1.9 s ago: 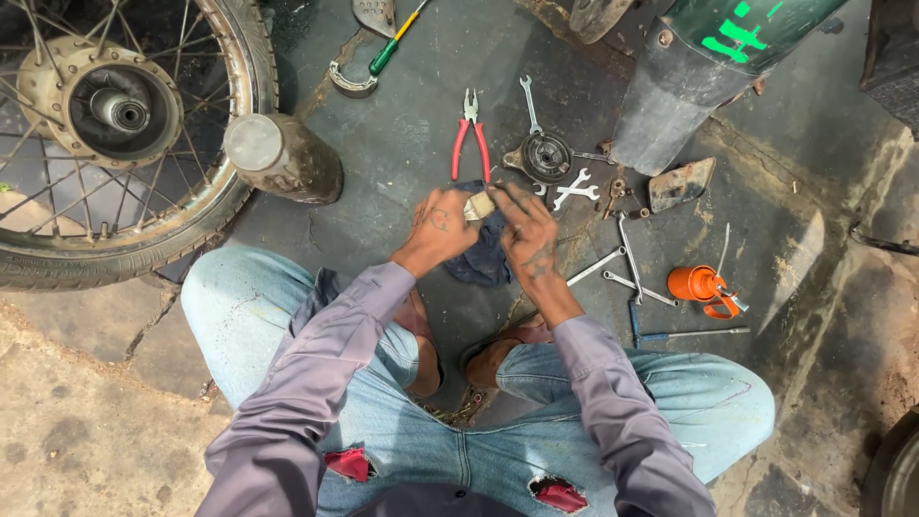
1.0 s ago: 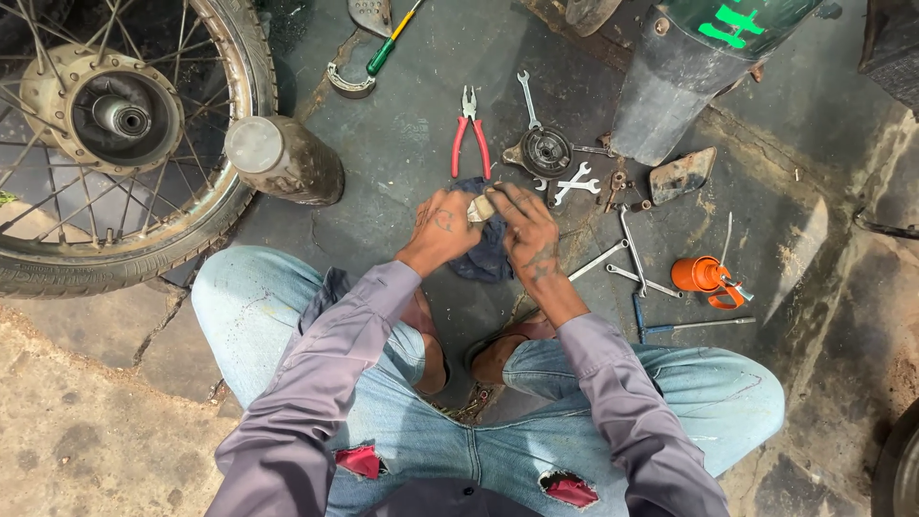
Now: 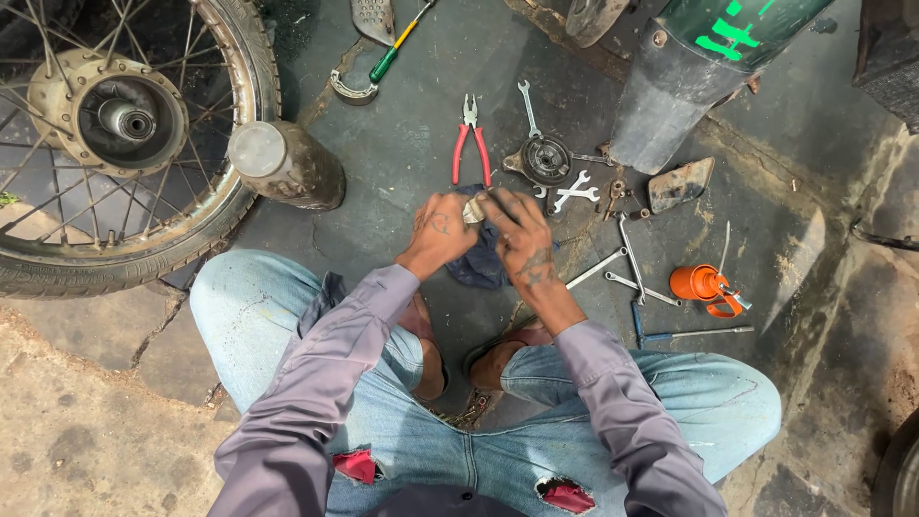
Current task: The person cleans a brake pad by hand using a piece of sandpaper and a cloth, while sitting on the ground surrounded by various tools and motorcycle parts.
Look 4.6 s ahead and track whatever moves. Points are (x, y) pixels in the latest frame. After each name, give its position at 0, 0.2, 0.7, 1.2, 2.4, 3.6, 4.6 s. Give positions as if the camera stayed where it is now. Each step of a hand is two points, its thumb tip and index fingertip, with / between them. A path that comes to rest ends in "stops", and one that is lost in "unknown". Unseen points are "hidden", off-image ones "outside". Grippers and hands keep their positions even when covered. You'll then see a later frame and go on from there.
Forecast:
piece of dark sandpaper: (494, 203) (500, 202) (495, 203) (496, 201) (490, 209) (483, 212) (487, 220)
right hand: (503, 234)/(476, 200) (511, 233)/(485, 192) (505, 228)/(478, 199) (502, 227)/(477, 200) (504, 230)/(479, 197) (500, 237)/(469, 210) (510, 255)/(474, 219)

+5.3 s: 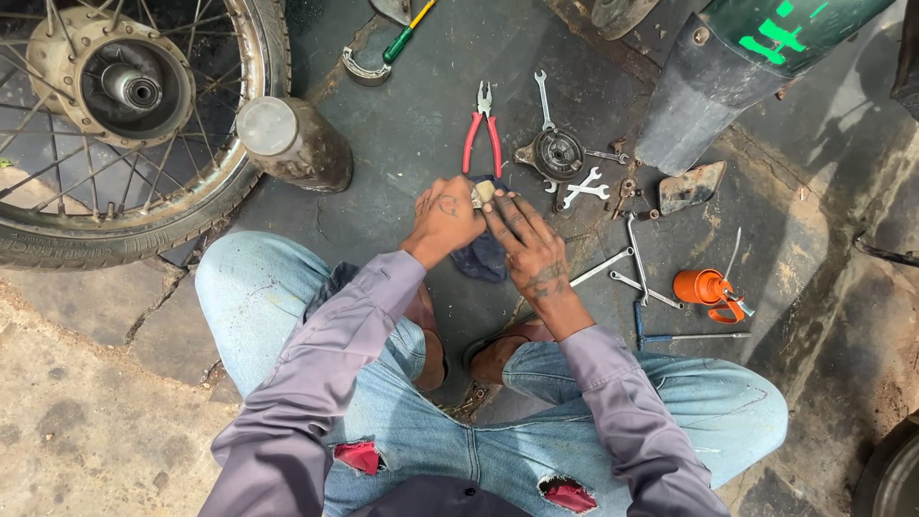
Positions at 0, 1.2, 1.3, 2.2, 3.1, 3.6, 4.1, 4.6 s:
curved brake shoe with tan lining: (482, 194) (485, 187) (492, 210) (485, 198) (485, 186) stops
piece of dark sandpaper: (500, 203) (506, 198) (509, 191) (511, 196) (511, 203) (512, 195) (521, 191) (525, 191)
left hand: (483, 209)/(472, 192) (489, 201)/(481, 190) (494, 211)/(486, 202) (491, 209)/(491, 200) (488, 197)/(486, 190) stops
right hand: (520, 242)/(487, 203) (522, 231)/(491, 191) (524, 227)/(495, 183) (529, 219)/(500, 183) (527, 224)/(500, 189) (524, 220)/(497, 188) (529, 218)/(502, 184) (531, 216)/(505, 183)

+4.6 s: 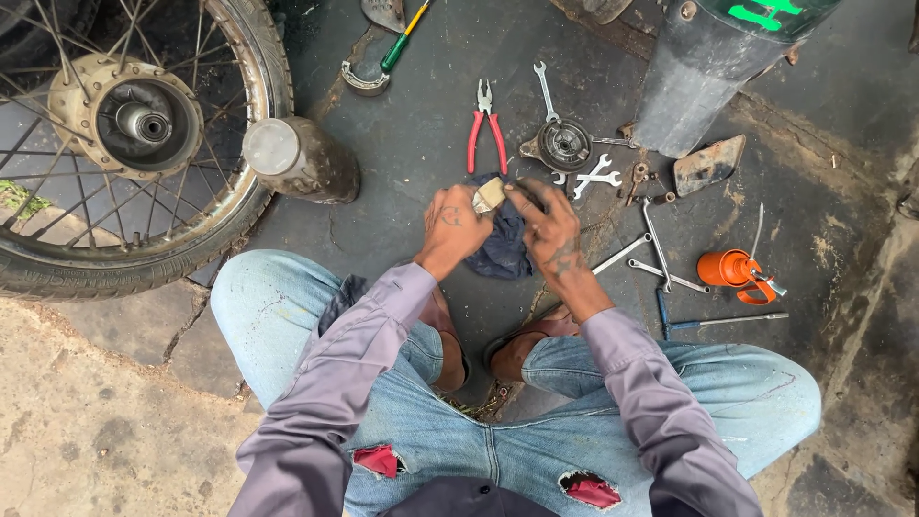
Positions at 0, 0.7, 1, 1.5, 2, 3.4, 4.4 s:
piece of dark sandpaper: (524, 195) (522, 197) (514, 205) (503, 208) (504, 207) (505, 206) (538, 192)
left hand: (489, 206)/(486, 199) (492, 207)/(487, 204) (492, 208)/(490, 202) (488, 207)/(490, 200) (489, 211)/(492, 203) (488, 212)/(493, 201) (516, 211)/(507, 199)
right hand: (533, 219)/(503, 190) (533, 223)/(500, 192) (528, 228)/(494, 203) (522, 227)/(490, 199) (526, 225)/(490, 193) (525, 229)/(490, 196) (536, 193)/(533, 175)

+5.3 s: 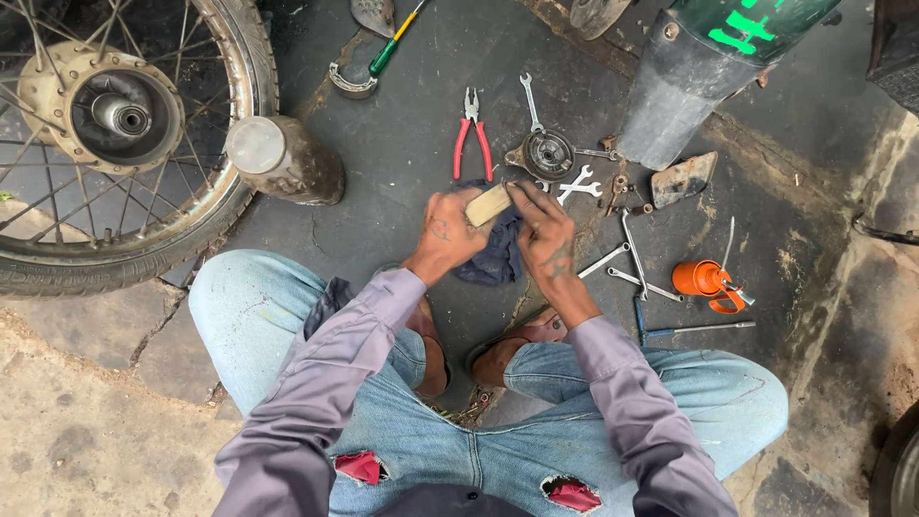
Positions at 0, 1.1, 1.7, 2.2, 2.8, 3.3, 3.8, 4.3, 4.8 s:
piece of dark sandpaper: (523, 197) (512, 200) (483, 215) (487, 213) (493, 206) (536, 186) (520, 204) (504, 208) (496, 211)
right hand: (529, 221)/(505, 187) (514, 224)/(484, 195) (502, 242)/(468, 205) (505, 240)/(470, 204) (502, 238)/(469, 205) (545, 190)/(557, 160) (509, 209)/(508, 192) (517, 224)/(494, 202) (514, 224)/(492, 201)

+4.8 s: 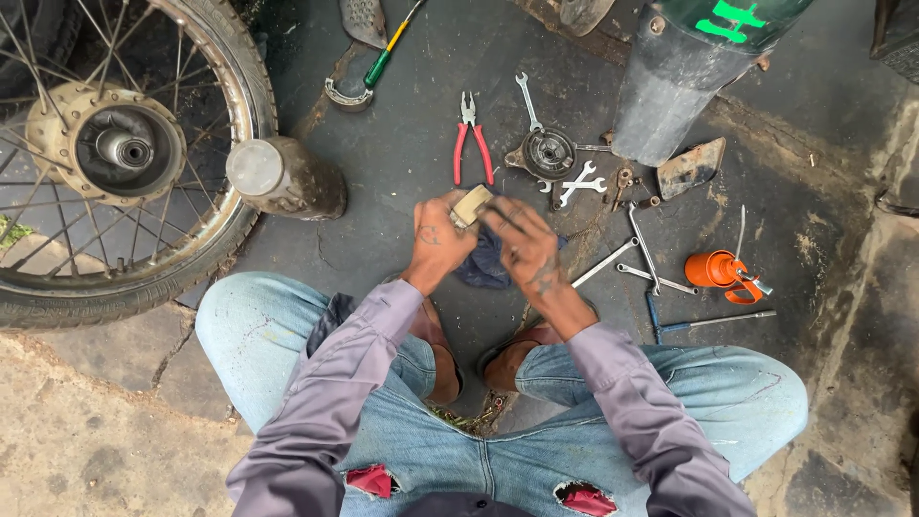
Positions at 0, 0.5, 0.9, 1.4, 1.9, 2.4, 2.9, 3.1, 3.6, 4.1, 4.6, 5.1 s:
piece of dark sandpaper: (492, 213) (489, 212) (501, 203) (486, 216) (482, 216) (483, 215) (485, 210) (482, 210) (522, 193) (496, 205) stops
right hand: (511, 225)/(487, 203) (511, 225)/(485, 201) (513, 227)/(487, 201) (504, 237)/(473, 212) (503, 241)/(469, 212) (503, 238)/(470, 208) (503, 238)/(469, 209) (501, 232)/(468, 203) (527, 210)/(504, 181) (516, 229)/(488, 201) stops

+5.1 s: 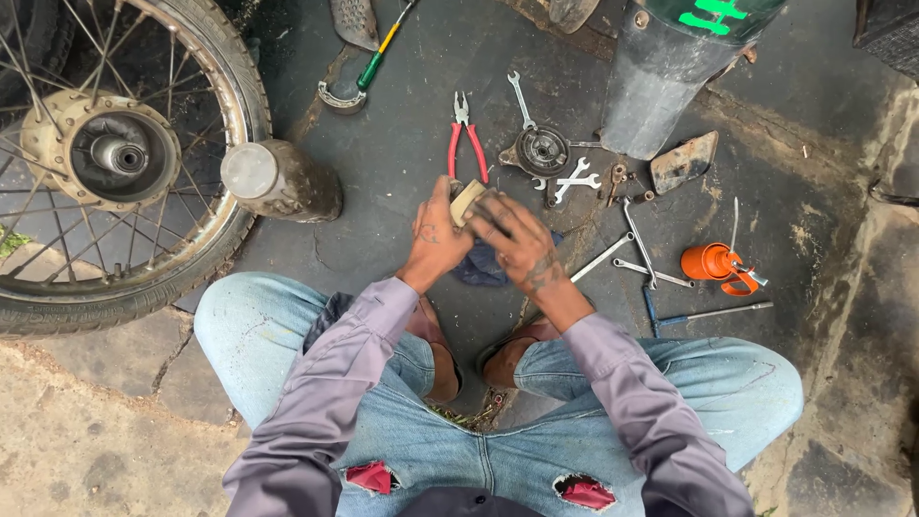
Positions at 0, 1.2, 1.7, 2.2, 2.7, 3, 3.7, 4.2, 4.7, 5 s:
piece of dark sandpaper: (484, 208) (494, 205) (507, 193) (506, 199) (502, 203) (483, 212) (488, 208) (497, 205) (487, 209) (500, 205)
right hand: (508, 235)/(475, 206) (513, 224)/(483, 191) (513, 220)/(483, 189) (514, 227)/(483, 195) (509, 228)/(479, 200) (505, 230)/(474, 203) (499, 235)/(470, 206) (516, 223)/(486, 197) (510, 227)/(480, 202) (519, 223)/(488, 194)

